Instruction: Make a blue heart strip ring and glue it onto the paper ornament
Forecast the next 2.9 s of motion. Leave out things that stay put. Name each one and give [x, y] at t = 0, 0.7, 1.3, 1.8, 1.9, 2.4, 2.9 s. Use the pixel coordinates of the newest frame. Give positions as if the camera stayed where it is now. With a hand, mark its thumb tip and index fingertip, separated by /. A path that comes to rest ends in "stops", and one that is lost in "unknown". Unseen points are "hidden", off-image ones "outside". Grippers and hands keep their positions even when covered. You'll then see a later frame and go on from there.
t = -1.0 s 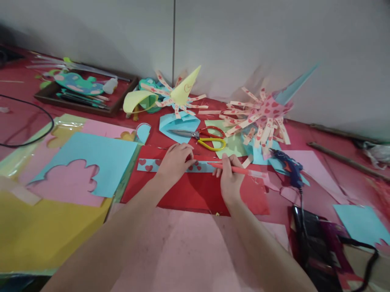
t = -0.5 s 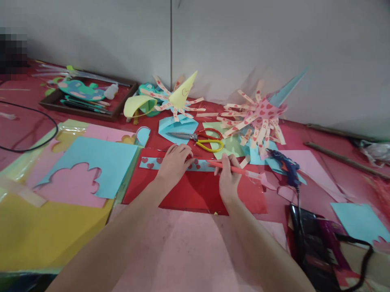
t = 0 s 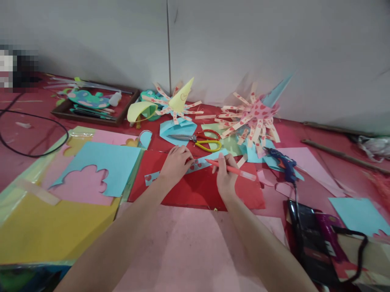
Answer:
blue paper strip with red hearts: [193, 166] [190, 167] [190, 166] [196, 164] [184, 167] [186, 165] [188, 162]
red marker pen: [232, 170] [230, 175] [224, 163] [216, 165] [216, 165] [218, 168] [208, 171]
left hand: [193, 159]/[192, 163] [194, 160]/[192, 163] [192, 158]/[192, 158] [196, 154]/[196, 156] [204, 170]/[203, 172] [205, 179]/[204, 177] unknown
right hand: [221, 154]/[220, 167] [216, 161]/[212, 171] [218, 150]/[213, 163] [205, 156]/[202, 154] [207, 155]/[203, 154] [210, 154]/[206, 157] [195, 162]/[193, 158]

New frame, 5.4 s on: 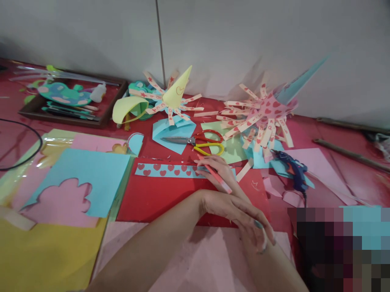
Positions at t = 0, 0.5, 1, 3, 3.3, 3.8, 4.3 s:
red marker pen: [216, 177] [235, 169] [225, 169] [227, 166] [225, 167] stops
right hand: [200, 170]/[196, 165] [220, 155]/[212, 165] [203, 160]/[212, 172] [206, 157]/[212, 168] [206, 156]/[211, 167] [253, 207]/[259, 221] unknown

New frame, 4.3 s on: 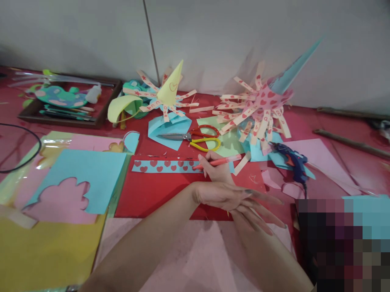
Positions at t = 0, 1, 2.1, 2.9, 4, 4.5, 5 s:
left hand: [253, 188]/[272, 203] [256, 195]/[280, 206] [255, 188]/[267, 204] [256, 193]/[269, 204] [257, 198]/[270, 204] stops

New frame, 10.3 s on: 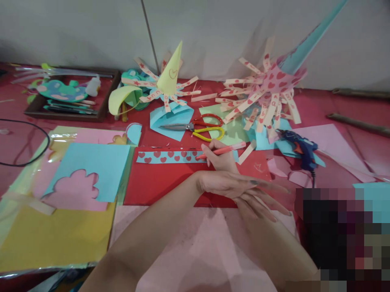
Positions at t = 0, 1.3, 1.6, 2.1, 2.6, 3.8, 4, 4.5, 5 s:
red marker pen: [222, 150] hidden [230, 146] [234, 148] [230, 147] stops
left hand: [258, 185]/[272, 193] [261, 190]/[286, 192] [262, 192]/[287, 193] [263, 198]/[283, 203] [264, 194]/[284, 203] [262, 195]/[283, 205] [262, 193]/[280, 203] [265, 195]/[282, 205] [263, 195]/[283, 205]

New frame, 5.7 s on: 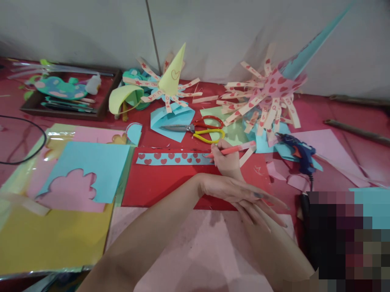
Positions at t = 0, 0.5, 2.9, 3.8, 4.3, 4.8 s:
left hand: [263, 199]/[283, 206] [263, 200]/[281, 207] [259, 193]/[275, 206] [263, 188]/[273, 212] [254, 193]/[286, 201] [210, 135]/[213, 139]

